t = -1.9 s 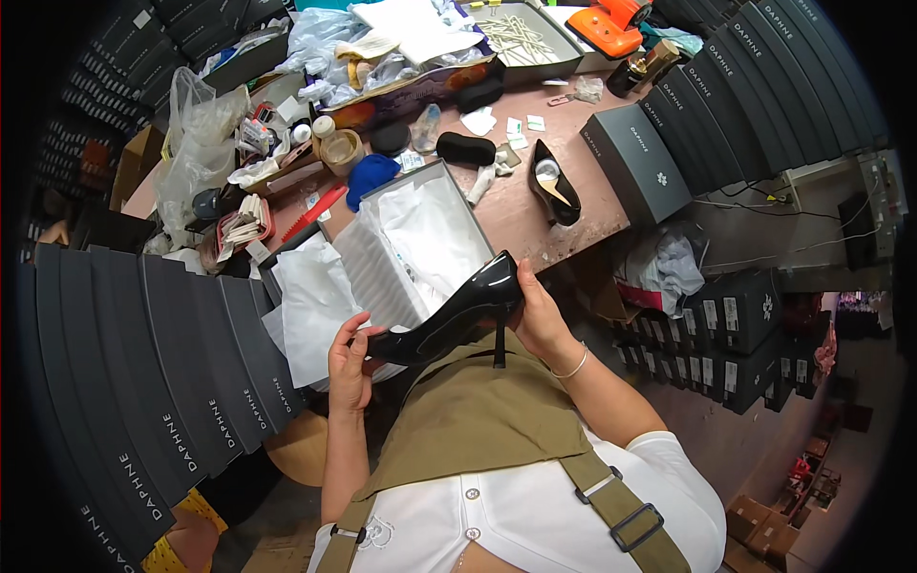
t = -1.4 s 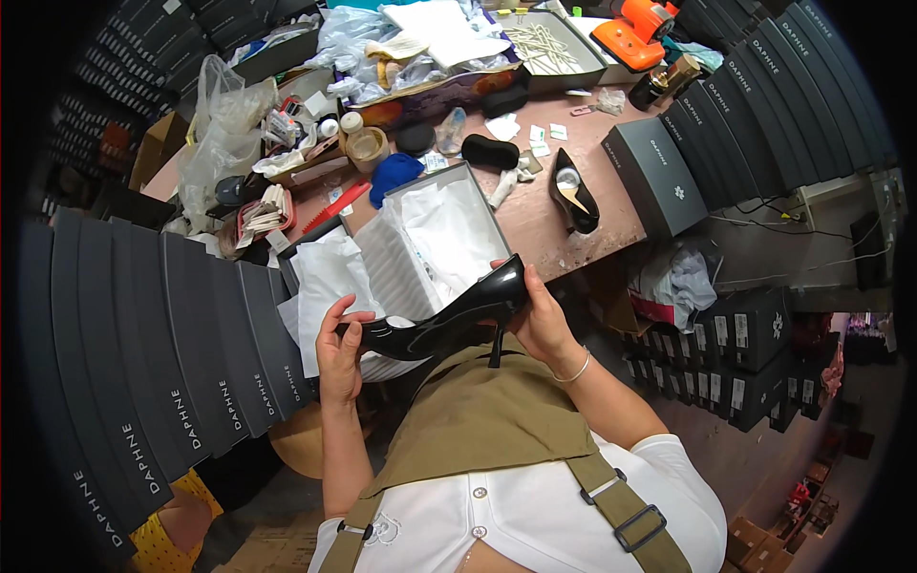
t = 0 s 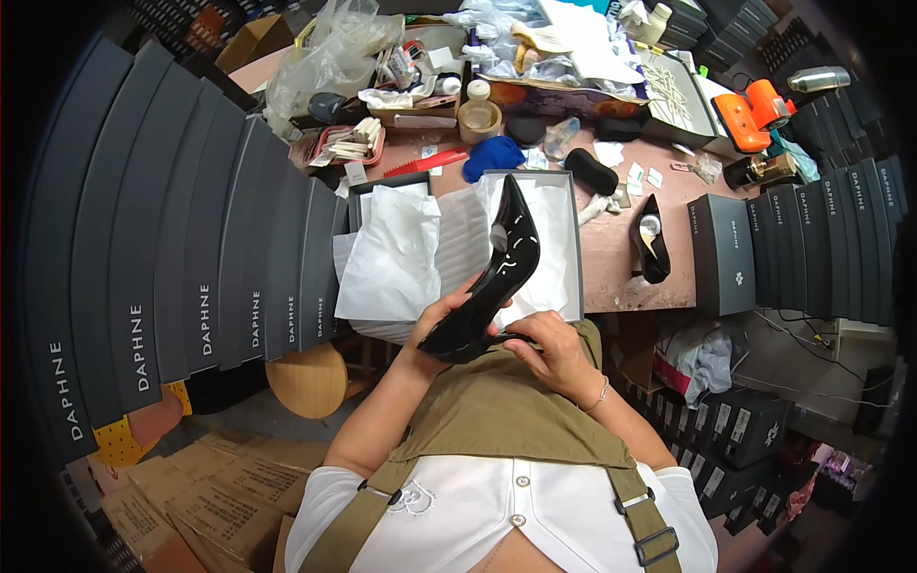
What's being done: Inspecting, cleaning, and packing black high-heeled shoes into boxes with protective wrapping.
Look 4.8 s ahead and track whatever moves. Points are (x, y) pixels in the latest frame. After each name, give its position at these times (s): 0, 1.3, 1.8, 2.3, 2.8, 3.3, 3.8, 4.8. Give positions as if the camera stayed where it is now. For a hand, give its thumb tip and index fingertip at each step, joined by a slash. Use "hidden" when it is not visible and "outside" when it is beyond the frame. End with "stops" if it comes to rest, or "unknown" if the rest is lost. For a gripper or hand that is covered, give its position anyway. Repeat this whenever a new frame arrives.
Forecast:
black high-heeled shoe: (491, 282) (530, 275) (527, 279) (539, 286) (553, 301) (548, 296) (538, 310) (554, 301)
black polishing sponge: (590, 172) (590, 172) (590, 172) (590, 172) (577, 169) (601, 258) (533, 343) (618, 320)
left hand: (457, 292)/(495, 273) (508, 311)/(505, 267) (505, 314)/(511, 277) (541, 277)/(549, 273) (535, 294)/(547, 294) (522, 286)/(541, 285) (512, 303)/(535, 302) (501, 306)/(542, 297)
right hand: (507, 345)/(514, 332) (560, 259)/(560, 240) (572, 253)/(552, 245) (557, 260)/(543, 259) (584, 173)/(577, 161) (627, 259)/(614, 227) (536, 370)/(537, 346) (614, 313)/(612, 307)

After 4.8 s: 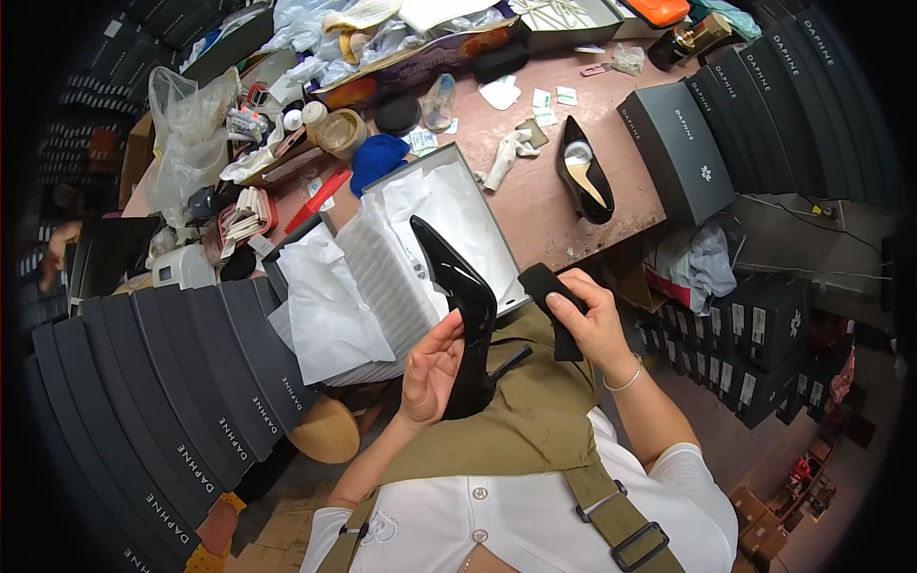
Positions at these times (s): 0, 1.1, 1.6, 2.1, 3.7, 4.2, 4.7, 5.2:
black high-heeled shoe: (470, 318) (450, 290) (433, 305) (430, 325) (453, 298) (449, 300) (446, 300) (448, 218)
black high-heeled shoe: (585, 172) (585, 172) (585, 172) (585, 172) (585, 172) (585, 172) (585, 172) (534, 190)
black polishing sponge: (553, 308) (506, 209) (506, 209) (506, 209) (506, 209) (466, 343) (552, 258) (534, 325)
white wiping cloth: (507, 156) (520, 145) (502, 255) (495, 310) (487, 134) (494, 122) stops
left hand: (407, 356)/(460, 313) (462, 345)/(456, 308) (455, 351)/(448, 305) (442, 369)/(441, 319) (405, 317)/(445, 290) (393, 323)/(456, 293) (384, 298)/(437, 269) (477, 251)/(449, 219)
right hand: (546, 302)/(545, 291) (481, 172)/(479, 174) (492, 306)/(489, 295) (464, 359)/(446, 342) (501, 181)/(504, 156) (482, 347)/(474, 326) (548, 281)/(558, 257) (550, 288)/(562, 279)

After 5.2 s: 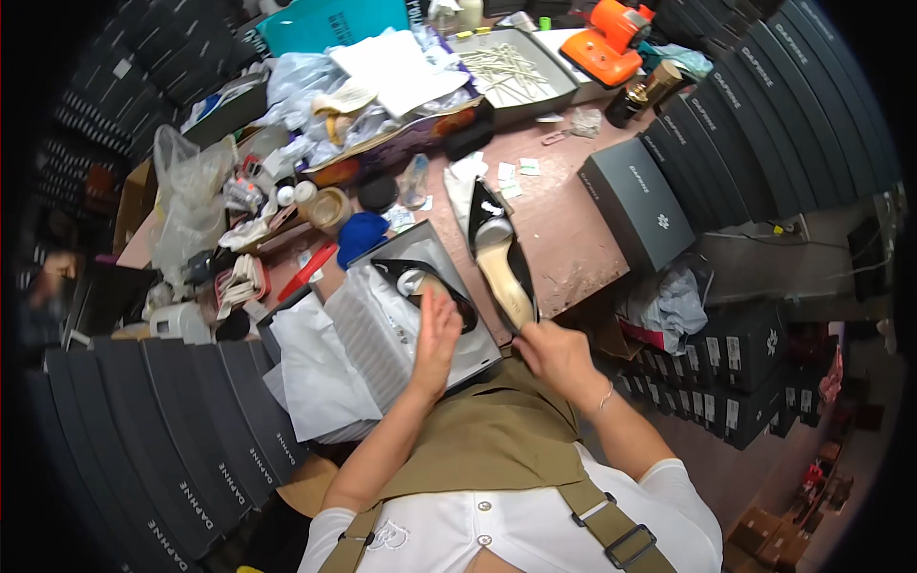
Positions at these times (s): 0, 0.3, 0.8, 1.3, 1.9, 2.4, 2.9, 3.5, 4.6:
black high-heeled shoe: (424, 289) (410, 309) stops
black high-heeled shoe: (500, 261) (415, 309) (382, 343) (407, 362) (427, 354) (445, 364) (444, 359) (440, 361) (442, 367)
black polishing sponge: (500, 378) (486, 423) (454, 410) (402, 336) (428, 356) (449, 371) (445, 368) (446, 368) (437, 334)
left hand: (451, 317)/(427, 289) (410, 326)/(427, 302) (370, 355)/(399, 328) (433, 381)/(428, 353) (436, 381)/(437, 352) (441, 379)/(441, 348) (439, 378)/(438, 348) (435, 377)/(435, 349) (445, 392)/(442, 354)
right hand: (518, 346)/(529, 338) (501, 420)/(482, 381) (472, 412)/(455, 383) (412, 357)/(418, 353) (443, 390)/(442, 381) (453, 365)/(452, 349) (450, 365)/(447, 347) (454, 362)/(450, 344) (444, 338)/(442, 327)

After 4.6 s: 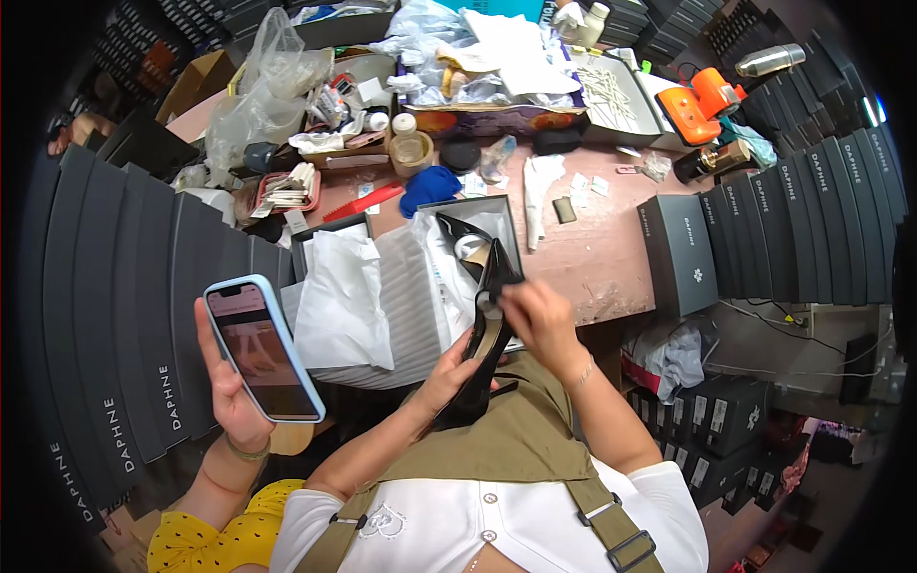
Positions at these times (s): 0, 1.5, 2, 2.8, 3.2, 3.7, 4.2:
black high-heeled shoe: (484, 332) (458, 323) (458, 333) (453, 317) (453, 299) (502, 309) (556, 319)
black polishing sponge: (510, 294) (552, 260) (526, 282) (558, 231) (572, 252) stops
white protective shoe bag: (344, 301) (344, 301) (344, 301) (344, 301) (344, 301) (338, 304) (461, 277)
left hand: (482, 357)/(484, 322) (415, 286)/(477, 300) (405, 295)/(475, 313) (405, 286)/(470, 297) (399, 289)/(456, 283) (362, 255)/(356, 236) (416, 283)/(399, 287)
right hand: (505, 303)/(508, 291) (553, 258)/(544, 247) (531, 304)/(524, 285) (559, 229)/(565, 217) (524, 285)/(522, 251) (552, 369)/(518, 339) (606, 339)/(572, 340)

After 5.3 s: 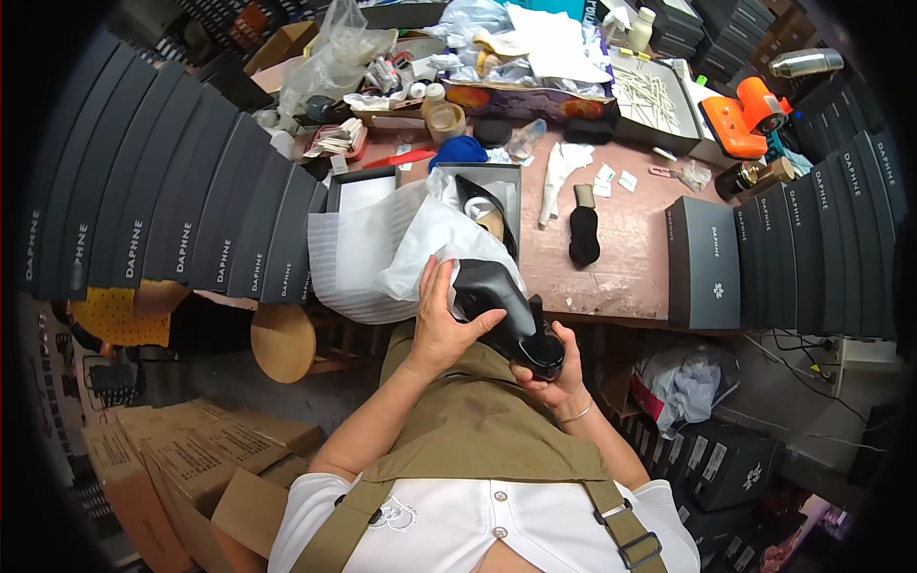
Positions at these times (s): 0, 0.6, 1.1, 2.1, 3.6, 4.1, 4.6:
black high-heeled shoe: (503, 312) (467, 265) (449, 243) (399, 250) (418, 295) (416, 294) (408, 291)
white wiping cloth: (560, 175) (560, 175) (560, 175) (563, 195) (418, 272) (412, 256) (432, 294)
white protective shoe bag: (437, 241) (401, 202) (369, 205) stops
left hand: (498, 314)/(446, 260) (356, 202)/(350, 192) (302, 237)/(308, 228) (356, 223)/(422, 229) (379, 262)/(442, 274) (379, 260)/(435, 268) (367, 250)/(440, 268)
right hand: (558, 319)/(525, 330) (539, 284)/(493, 284) (510, 262)/(468, 270) (563, 167)/(568, 167) (431, 295)/(417, 278) (424, 293)/(408, 279) (446, 312)/(440, 296)

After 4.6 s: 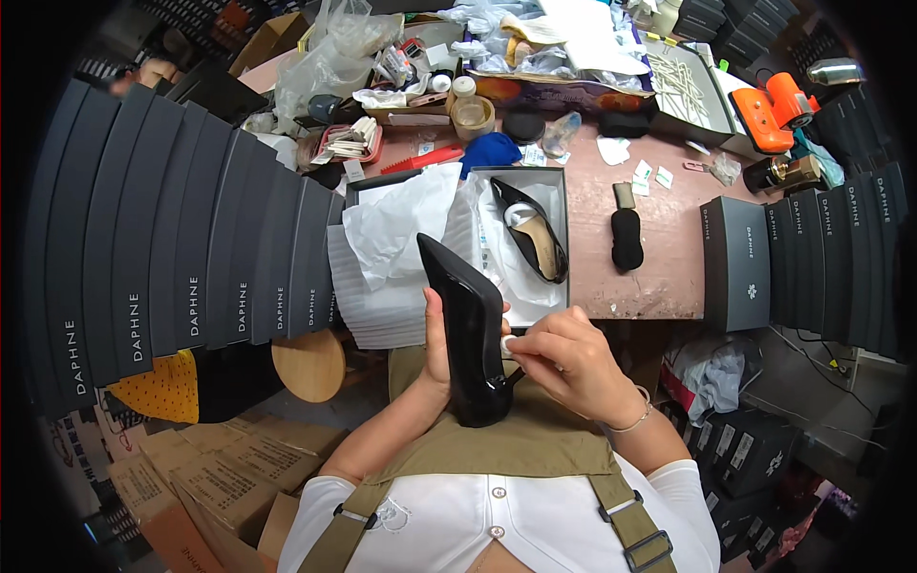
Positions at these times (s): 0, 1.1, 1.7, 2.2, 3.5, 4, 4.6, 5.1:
black high-heeled shoe: (468, 329) (490, 320) (477, 314) (476, 321) (472, 332) (460, 280) (440, 260) (447, 273)
black polishing sponge: (626, 239) (626, 239) (626, 239) (626, 239) (476, 243) (615, 216) (601, 232) (601, 232)
white wiping cloth: (510, 347) (491, 372) (547, 269) (570, 204) (592, 184) stops
left hand: (416, 287)/(501, 300) (475, 313)/(498, 294) (489, 332)/(470, 277) (481, 330)/(485, 310) (490, 336)/(486, 322) (463, 293)/(452, 260) (437, 284)/(428, 248) (432, 304)/(414, 254)
right hand: (523, 360)/(518, 346) (513, 375)/(496, 366) (526, 313)/(511, 302) (596, 163)/(598, 149) (469, 266)/(486, 263) (610, 206)/(619, 198) (494, 325)/(493, 276) (478, 324)/(471, 296)

